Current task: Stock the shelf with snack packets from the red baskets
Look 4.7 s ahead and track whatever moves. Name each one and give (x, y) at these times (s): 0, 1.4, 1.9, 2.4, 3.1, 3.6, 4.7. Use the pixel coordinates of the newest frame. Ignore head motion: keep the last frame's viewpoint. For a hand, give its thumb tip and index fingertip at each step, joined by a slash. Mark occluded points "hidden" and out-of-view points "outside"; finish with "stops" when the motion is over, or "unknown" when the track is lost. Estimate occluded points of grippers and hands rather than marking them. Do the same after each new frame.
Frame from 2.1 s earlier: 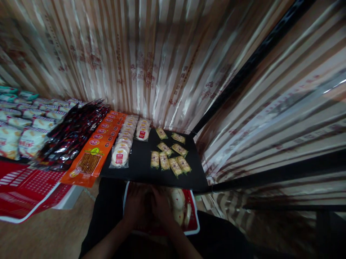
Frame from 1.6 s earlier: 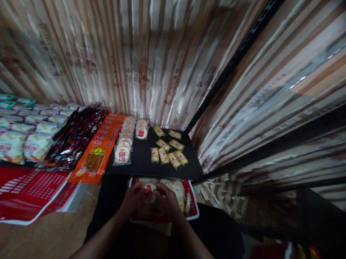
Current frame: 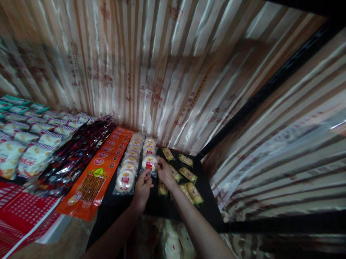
round rice cracker packet with red label: hidden hidden hidden hidden (152, 234) (151, 216) (151, 175)
left hand: (151, 178)/(150, 170) (155, 212)/(162, 216) (149, 228)/(152, 214) (145, 230)/(148, 225) (143, 233)/(148, 226) (143, 221)/(142, 211) (145, 192)/(149, 177)
right hand: (156, 164)/(154, 158) (165, 200)/(160, 194) (159, 230)/(152, 217) unknown

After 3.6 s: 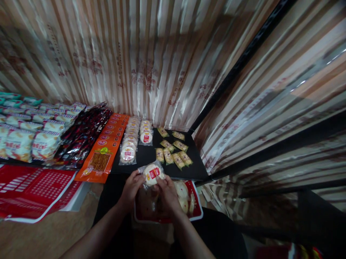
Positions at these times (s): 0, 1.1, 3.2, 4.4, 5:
round rice cracker packet with red label: (152, 173) (150, 147) (147, 143) stops
round rice cracker packet with red label: hidden hidden hidden (153, 178) (148, 154)
left hand: (146, 175)/(145, 171) (146, 158)/(148, 148) unknown
right hand: (158, 177)/(158, 176) (156, 148)/(155, 147) (167, 194)/(160, 184) (153, 186)/(154, 180) (154, 154)/(154, 150)

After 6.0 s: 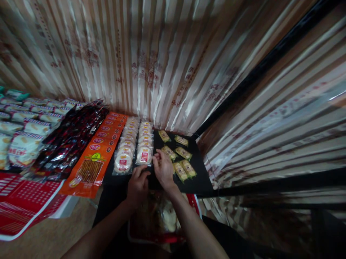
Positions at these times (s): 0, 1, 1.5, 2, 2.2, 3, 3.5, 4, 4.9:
round rice cracker packet with red label: hidden hidden (160, 206) (153, 196) (149, 198) (145, 168) (143, 164) stops
right hand: (157, 159)/(156, 153) (177, 206)/(171, 201) (169, 204)/(165, 205) (157, 205)/(155, 198) (158, 200)/(165, 185) (150, 171)/(152, 164) (150, 172)/(149, 162) (150, 174)/(149, 166) (184, 212)/(179, 205)

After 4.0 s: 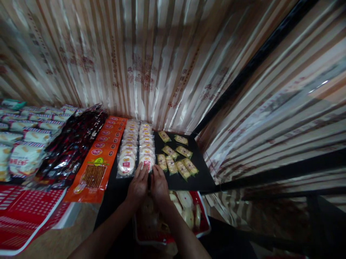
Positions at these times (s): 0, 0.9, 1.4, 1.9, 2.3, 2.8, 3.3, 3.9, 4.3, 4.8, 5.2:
round rice cracker packet with red label: hidden hidden hidden hidden (170, 212) (154, 203) (142, 188) (125, 172) (126, 172) (127, 164) (127, 163)
left hand: (145, 180)/(149, 170) (183, 222)/(187, 211) (171, 227)/(176, 221) unknown
right hand: (153, 175)/(151, 167) (189, 210)/(184, 204) (185, 210)/(183, 199) (187, 208)/(183, 199) (178, 210)/(175, 208) (163, 208)/(164, 198) (142, 191)/(146, 187) (131, 176)/(132, 165) (133, 184)/(130, 173) (145, 164)/(147, 154) (142, 164)/(144, 154)

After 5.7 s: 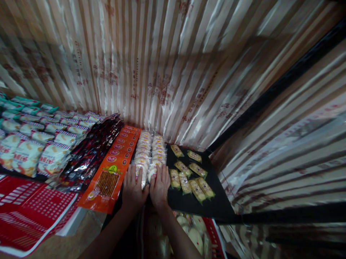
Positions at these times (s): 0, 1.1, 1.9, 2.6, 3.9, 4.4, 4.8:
left hand: (146, 183)/(142, 169) (155, 177)/(152, 163) (155, 174)/(150, 162) stops
right hand: (155, 176)/(158, 166) (161, 152)/(164, 149) (162, 144)/(164, 142) (158, 143)/(162, 140) (161, 142)/(164, 141) (158, 142)/(162, 140) (158, 141)/(162, 139)

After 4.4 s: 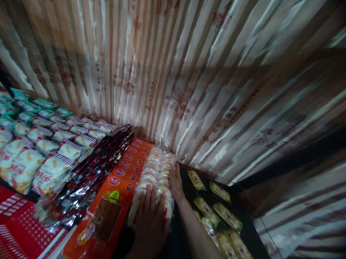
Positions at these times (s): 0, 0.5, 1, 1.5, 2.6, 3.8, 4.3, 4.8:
round rice cracker packet with red label: hidden hidden hidden hidden hidden outside outside (165, 230)
left hand: (167, 215)/(165, 194) (166, 215)/(164, 194) (167, 217)/(166, 196) outside outside outside outside/(157, 249) (150, 255)/(155, 233)
right hand: (174, 168)/(177, 163) (174, 166)/(177, 162) (183, 177)/(181, 170) outside outside outside outside (172, 235)/(170, 231)

